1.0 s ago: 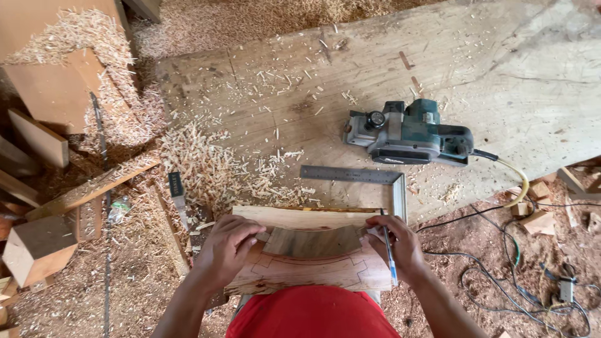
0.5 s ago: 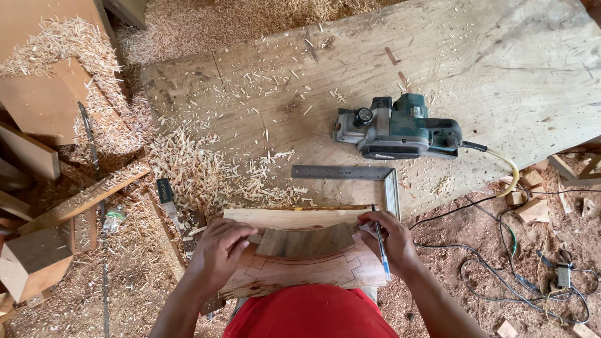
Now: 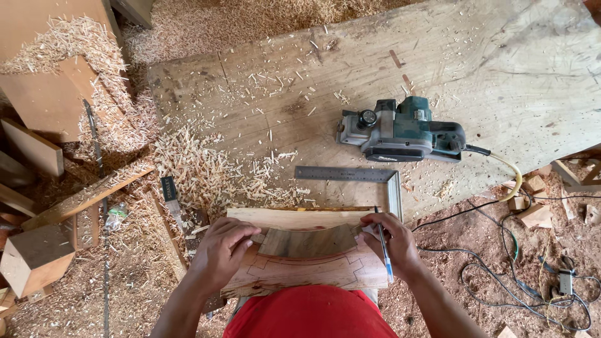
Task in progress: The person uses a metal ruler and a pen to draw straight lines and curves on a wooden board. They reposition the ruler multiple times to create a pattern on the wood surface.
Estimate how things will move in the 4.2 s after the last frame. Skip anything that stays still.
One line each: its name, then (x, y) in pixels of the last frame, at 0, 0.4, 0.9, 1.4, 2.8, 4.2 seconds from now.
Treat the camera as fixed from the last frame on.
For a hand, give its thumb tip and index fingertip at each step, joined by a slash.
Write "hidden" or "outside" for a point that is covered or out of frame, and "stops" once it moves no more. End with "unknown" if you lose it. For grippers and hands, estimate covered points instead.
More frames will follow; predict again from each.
blue and white pen: (384, 246) (384, 246) (384, 248) (384, 247) (289, 291) (363, 288)
left hand: (251, 243)/(256, 233) (250, 242)/(256, 233) (250, 243)/(255, 233) (249, 243)/(256, 234) (287, 240)/(312, 203) (285, 241)/(310, 201)
right hand: (363, 237)/(364, 221) (363, 237)/(363, 222) (363, 237)/(363, 222) (363, 238)/(364, 223) (282, 289)/(274, 277) (346, 280)/(346, 273)

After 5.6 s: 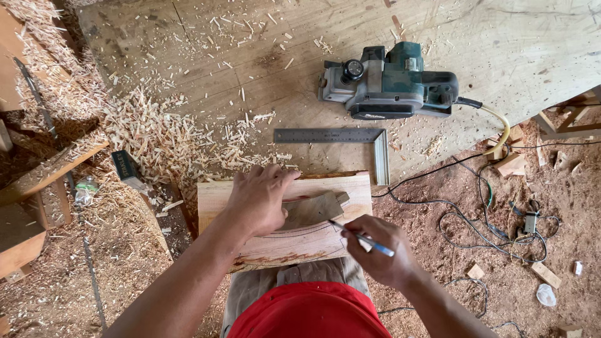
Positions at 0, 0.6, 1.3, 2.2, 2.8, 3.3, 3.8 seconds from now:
pale wooden board with drawn curves: (286, 231) (286, 231) (286, 231) (286, 231) (280, 216) (275, 221) (274, 220)
dark curved wooden template: (300, 212) (288, 200) (182, 210) (184, 224) (184, 221) (192, 226) (189, 227)
blue and white pen: (362, 238) (398, 235) (381, 243) (381, 230) (379, 221) (368, 211) (369, 206)
left hand: (278, 216)/(292, 174) (283, 228)/(282, 192) (205, 224)/(167, 210) (205, 237)/(181, 216) (205, 237)/(179, 222) (213, 247)/(185, 231) (210, 244)/(184, 226)
right hand: (349, 234)/(351, 233) (388, 222)/(382, 214) (356, 225)/(356, 220) (360, 213)/(359, 207) (357, 205)/(362, 192) (351, 198)/(355, 186) (349, 191)/(354, 180)

